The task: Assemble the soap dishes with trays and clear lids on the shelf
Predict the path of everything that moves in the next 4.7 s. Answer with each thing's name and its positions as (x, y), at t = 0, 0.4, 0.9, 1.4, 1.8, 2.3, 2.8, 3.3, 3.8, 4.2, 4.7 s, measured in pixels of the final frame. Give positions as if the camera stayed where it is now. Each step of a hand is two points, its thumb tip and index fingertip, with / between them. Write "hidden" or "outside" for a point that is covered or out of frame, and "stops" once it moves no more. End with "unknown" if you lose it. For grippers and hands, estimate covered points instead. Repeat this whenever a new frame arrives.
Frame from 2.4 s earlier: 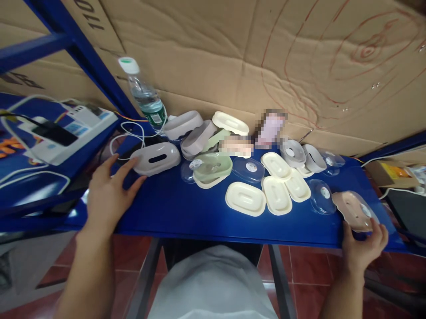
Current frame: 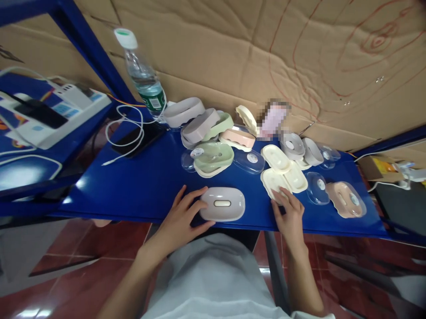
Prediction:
grey soap dish: (222, 204) (205, 201) (197, 194) (199, 193) (201, 192) (200, 194) (151, 175) (149, 171) stops
clear lid with sticker: (194, 159) (194, 159) (197, 168) (200, 190) (202, 188) (200, 190) (150, 169) stops
green soap dish: (214, 157) (214, 157) (214, 157) (214, 157) (214, 157) (214, 157) (214, 157) (214, 160) (227, 200) (232, 201) (222, 195)
cream drip tray: (276, 183) (276, 183) (276, 183) (276, 183) (276, 183) (276, 183) (276, 183) (279, 186) (234, 216) hidden hidden
left hand: (211, 219)/(207, 211) (192, 216)/(189, 209) (193, 210)/(176, 184) (196, 215)/(188, 187) (198, 208)/(194, 185) (195, 209)/(193, 188) (157, 188)/(134, 159) (209, 176)/(211, 167) (215, 221)/(222, 211) (225, 223)/(231, 213) (216, 219)/(221, 212)
right hand: (275, 200)/(274, 192) (229, 177)/(221, 163) (217, 183)/(209, 173) (219, 206)/(209, 197) (223, 204)/(217, 192) (219, 205)/(215, 190) (222, 205)/(214, 199) (254, 200)/(251, 188) (248, 223)/(243, 212) (254, 216)/(259, 195) (236, 208)/(231, 188)

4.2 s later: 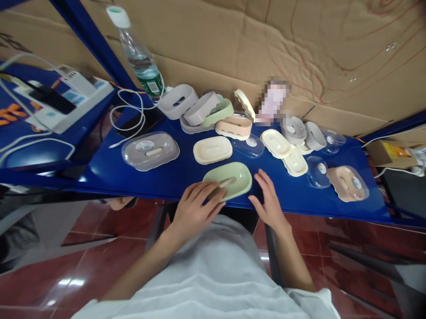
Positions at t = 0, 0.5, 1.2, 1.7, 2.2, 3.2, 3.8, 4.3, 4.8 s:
green soap dish: (228, 181) (218, 176) (225, 180) (217, 178) (218, 181) (220, 184) (185, 190) (168, 184) (149, 178)
clear lid with sticker: (249, 146) (249, 146) (249, 146) (249, 147) (254, 166) (221, 181) (185, 187) (169, 181) (149, 174)
cream drip tray: (276, 144) (276, 144) (276, 144) (276, 144) (276, 144) (276, 144) (276, 144) (276, 144) (265, 154)
left hand: (221, 200)/(226, 191) (213, 197)/(216, 190) (215, 199)/(224, 192) (208, 195)/(211, 190) (209, 195)/(203, 173) (211, 198)/(206, 172) (179, 205)/(170, 184) unknown
right hand: (250, 196)/(254, 175) (232, 188)/(227, 169) (234, 194)/(229, 181) (246, 172)/(250, 152) (254, 179)/(257, 164) (231, 198)/(223, 186) (235, 195)/(234, 175) (261, 175)/(263, 163) (256, 166)/(258, 158)

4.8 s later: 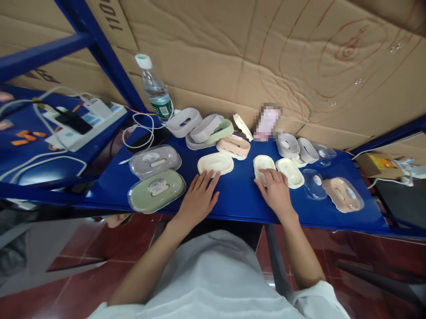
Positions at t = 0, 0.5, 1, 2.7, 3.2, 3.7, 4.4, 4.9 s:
peach soap dish: (234, 146) (234, 156) (268, 168) (224, 198) (224, 201) (219, 199) (219, 201) (219, 184)
cream drip tray: (216, 164) (205, 174) (209, 166) (209, 166) (209, 166) (209, 166) (209, 166) (238, 163)
cream drip tray: hidden (240, 166) (240, 166) (240, 166) (240, 166) (240, 166) (235, 165) (265, 172)
clear lid with sticker: (314, 184) (314, 184) (314, 184) (303, 189) (224, 198) (220, 196) (219, 198) (218, 181)
left hand: (216, 191)/(220, 173) (210, 201)/(210, 181) (233, 207)/(242, 191) (214, 212)/(219, 198) (215, 215)/(218, 192) (214, 216)/(215, 191) (212, 218)/(212, 195) (216, 197)/(212, 180)
right hand: (256, 179)/(258, 171) (241, 163)/(241, 159) (260, 178)/(266, 168) (297, 206)/(306, 194) (241, 217)/(230, 207) (229, 217)/(221, 201) (235, 182)/(224, 167) (246, 184)/(244, 170)

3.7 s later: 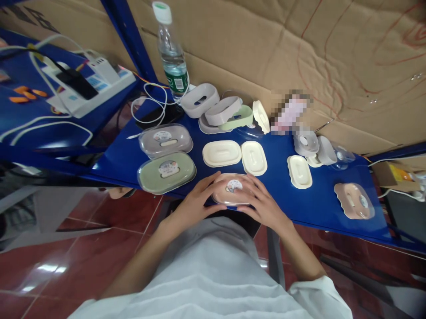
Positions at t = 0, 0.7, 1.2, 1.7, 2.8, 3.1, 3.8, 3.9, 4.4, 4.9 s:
green soap dish: (167, 174) (167, 174) (167, 174) (169, 173) (165, 165) stops
clear lid with sticker: (168, 169) (168, 169) (168, 169) (169, 168) (166, 160) stops
peach soap dish: (234, 191) (234, 192) (231, 174) (214, 150) stops
cream drip tray: (222, 153) (222, 153) (252, 154) (260, 153) (260, 153) (260, 153) (240, 186) (241, 189) (232, 189) (233, 189)
cream drip tray: (300, 172) (300, 172) (300, 172) (300, 172) (314, 178) (308, 174) stops
cream drip tray: (254, 158) (253, 156) (282, 168) (292, 180) stops
clear lid with sticker: (234, 187) (233, 188) (231, 171) (214, 145) stops
clear lid with sticker: (306, 142) (306, 142) (306, 142) (306, 142) (306, 142) (307, 142) (283, 192) (286, 183) (267, 158) (260, 159)
left hand: (223, 205)/(227, 181) (221, 207)/(224, 184) (226, 186)/(226, 169) (176, 188)/(167, 168) (238, 193)/(244, 181) (239, 191)/(246, 180) (234, 202)/(251, 200) (232, 206)/(247, 203) (218, 200)/(225, 192) (216, 199)/(222, 193)
right hand: (239, 208)/(232, 192) (250, 174)/(239, 157) (258, 177)/(257, 162) (232, 182)/(233, 161) (288, 164)/(288, 151) (307, 151)/(304, 149) (306, 196)/(299, 190) (301, 189)/(297, 182) (282, 165)/(281, 158) (324, 164)/(322, 161)

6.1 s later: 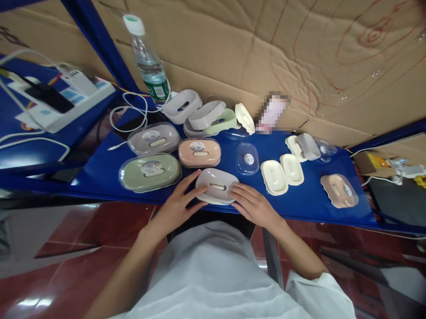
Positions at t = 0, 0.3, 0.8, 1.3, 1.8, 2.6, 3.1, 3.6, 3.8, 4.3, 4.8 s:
cream drip tray: (274, 177) (274, 177) (274, 177) (274, 177) (274, 177) (274, 177) (274, 177) (274, 177) (274, 177) (274, 177) (245, 189)
clear lid with sticker: (247, 159) (247, 159) (247, 159) (247, 159) (247, 159) (244, 166) (219, 186) (221, 184) (225, 182) (246, 153) (246, 153)
grey soap dish: (217, 187) (216, 187) (220, 187) (220, 187) (220, 186) (220, 188) (218, 189) (220, 186) (222, 184) (244, 156) (244, 156)
left hand: (203, 201)/(209, 188) (203, 201)/(207, 192) (210, 200)/(214, 193) (211, 201)/(215, 192) (211, 200)/(215, 191) (209, 201)/(205, 174) (209, 200)/(207, 174) (210, 200)/(209, 175) (209, 198)/(208, 173) (190, 196)/(194, 186) (162, 196)/(138, 183)
right hand: (234, 205)/(224, 196) (246, 195)/(240, 183) (295, 156)/(299, 147) (227, 204)/(221, 194) (228, 202)/(222, 191) (246, 179)/(250, 165) (229, 203)/(218, 194) (228, 205)/(220, 194) (233, 201)/(226, 189) (261, 181)/(267, 167) (246, 209)/(234, 198)

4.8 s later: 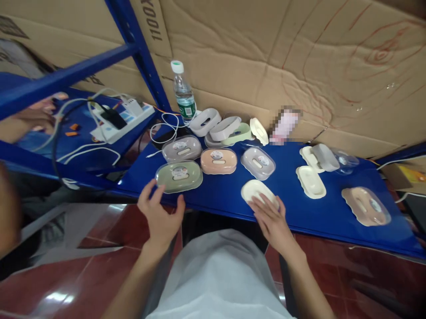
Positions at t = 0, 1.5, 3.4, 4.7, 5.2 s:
peach soap dish with clear lid: (365, 206) (359, 199) (329, 179) stops
cream drip tray: (259, 195) (234, 194) (232, 185) stops
left hand: (185, 197)/(169, 183) (224, 205)/(227, 194) (225, 200)/(227, 187) stops
right hand: (259, 216)/(248, 204) (349, 200)/(371, 194) (210, 238)/(199, 233) (228, 124)/(211, 122) (210, 124)/(206, 126)

